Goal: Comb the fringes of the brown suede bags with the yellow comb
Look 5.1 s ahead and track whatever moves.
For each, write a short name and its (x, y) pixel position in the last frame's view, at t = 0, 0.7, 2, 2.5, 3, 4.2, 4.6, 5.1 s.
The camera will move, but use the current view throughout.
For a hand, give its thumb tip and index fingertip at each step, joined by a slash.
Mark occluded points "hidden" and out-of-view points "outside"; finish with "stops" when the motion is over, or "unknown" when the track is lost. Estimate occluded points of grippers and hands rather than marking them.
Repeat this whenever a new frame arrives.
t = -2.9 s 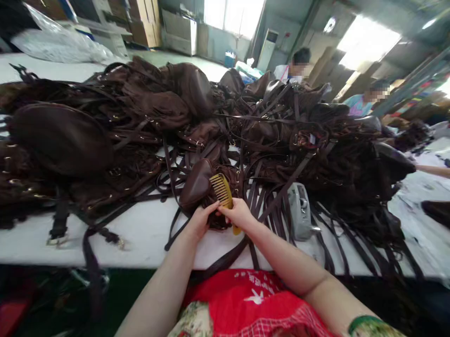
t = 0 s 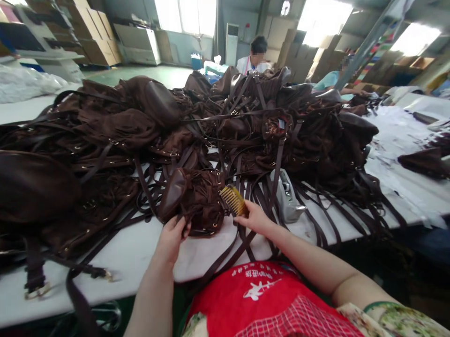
yellow wide-tooth comb: (237, 205) (232, 210) (220, 210) (219, 208) (216, 208) (210, 245) (217, 207) (214, 220)
brown suede fringed bucket bag: (195, 199) (195, 198) (191, 200) (191, 203) (187, 201) (183, 194) stops
left hand: (188, 215)/(188, 221) (217, 221)/(211, 212) (206, 220)/(207, 223) (213, 222)/(216, 226) (199, 201)/(217, 217) (208, 192)/(209, 202) stops
right hand: (235, 220)/(236, 211) (223, 215)/(224, 211) (215, 219)/(215, 218) (207, 212)/(208, 207) (204, 214)/(203, 211) (216, 239)/(222, 237) (216, 214)/(224, 212) (215, 229)/(227, 226)

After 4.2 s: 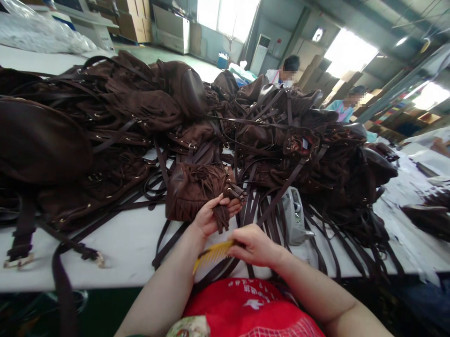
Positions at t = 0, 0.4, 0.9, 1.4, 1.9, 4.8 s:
yellow wide-tooth comb: (218, 252) (226, 211) (224, 225) (222, 227) (229, 206) (260, 201)
brown suede fringed bucket bag: (198, 191) (198, 192) (197, 190) (196, 191) (198, 191) (189, 192)
right hand: (227, 247)/(230, 246) (225, 219)/(232, 218) (224, 235)/(235, 235) (225, 232)/(235, 231) (234, 214)/(239, 216) (246, 214)/(247, 206)

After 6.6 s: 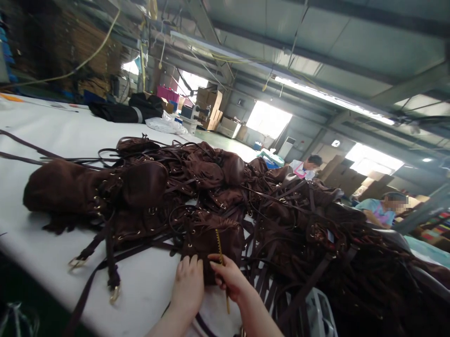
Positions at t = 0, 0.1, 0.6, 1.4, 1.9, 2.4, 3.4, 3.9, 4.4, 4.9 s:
yellow wide-tooth comb: (222, 265) (221, 264) (202, 252) (228, 282) (232, 270) (218, 298) (217, 293) outside (245, 279) (227, 274)
brown suede fringed bucket bag: (212, 247) (211, 247) (210, 248) (214, 253) (207, 259) (206, 256) (210, 256) (209, 258) (206, 256) (203, 253)
left hand: (196, 271)/(202, 264) (195, 280)/(201, 266) (202, 304)/(213, 282) (230, 262)/(230, 265) (222, 272)/(225, 272) (216, 264)/(213, 275) (217, 265)/(227, 270) (219, 267)/(220, 282) unknown
right hand: (211, 262)/(210, 259) (208, 260)/(209, 259) (198, 267)/(204, 258) (213, 292)/(221, 286) (236, 278)/(238, 286) (218, 309)/(225, 313) (221, 310)/(228, 314) outside (249, 300)/(253, 311) (220, 289)/(223, 283)

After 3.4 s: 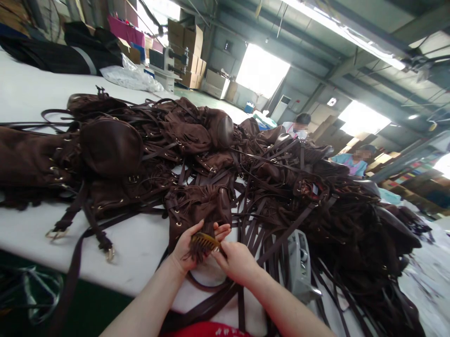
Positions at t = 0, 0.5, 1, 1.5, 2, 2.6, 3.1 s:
yellow wide-tooth comb: (210, 243) (207, 279) (234, 231) (218, 228) (214, 246) (216, 234) (210, 242)
left hand: (207, 222)/(217, 225) (210, 223)/(211, 235) unknown
right hand: (213, 255)/(220, 257) (213, 287)/(225, 289) (237, 246)/(241, 253) (212, 240)/(214, 235) (208, 261)/(209, 256) (221, 240)/(224, 245) (215, 247)/(221, 253)

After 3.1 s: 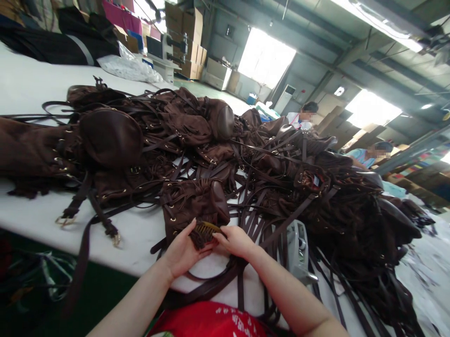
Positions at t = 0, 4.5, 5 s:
yellow wide-tooth comb: (211, 230) (324, 280) (296, 254)
brown suede fringed bucket bag: (195, 209) (218, 191) (194, 185)
left hand: (200, 223)/(212, 228) (209, 193)/(211, 191) unknown
right hand: (215, 236)/(222, 241) (304, 275)/(297, 279) (280, 254)/(275, 256)

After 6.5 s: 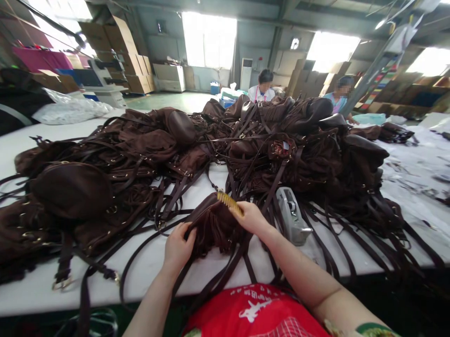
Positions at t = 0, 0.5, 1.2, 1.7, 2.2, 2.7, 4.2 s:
yellow wide-tooth comb: (233, 205) (260, 197) (246, 225) (228, 211) (233, 217) (222, 226) (217, 246)
brown suede fringed bucket bag: (213, 226) (218, 216) (214, 214) (209, 212) (204, 214) (210, 206) (176, 219)
left hand: (195, 228)/(196, 226) (195, 219)/(193, 208) (208, 217)/(206, 211) (215, 231)/(219, 231) (213, 201)/(219, 230) (217, 204)/(222, 208) (193, 212)/(199, 206)
right hand: (233, 207)/(235, 211) (263, 200)/(262, 199) (236, 219)/(229, 225) (217, 208)/(212, 211) (221, 215)/(217, 217) (210, 241)/(208, 249) (216, 254)/(231, 253)

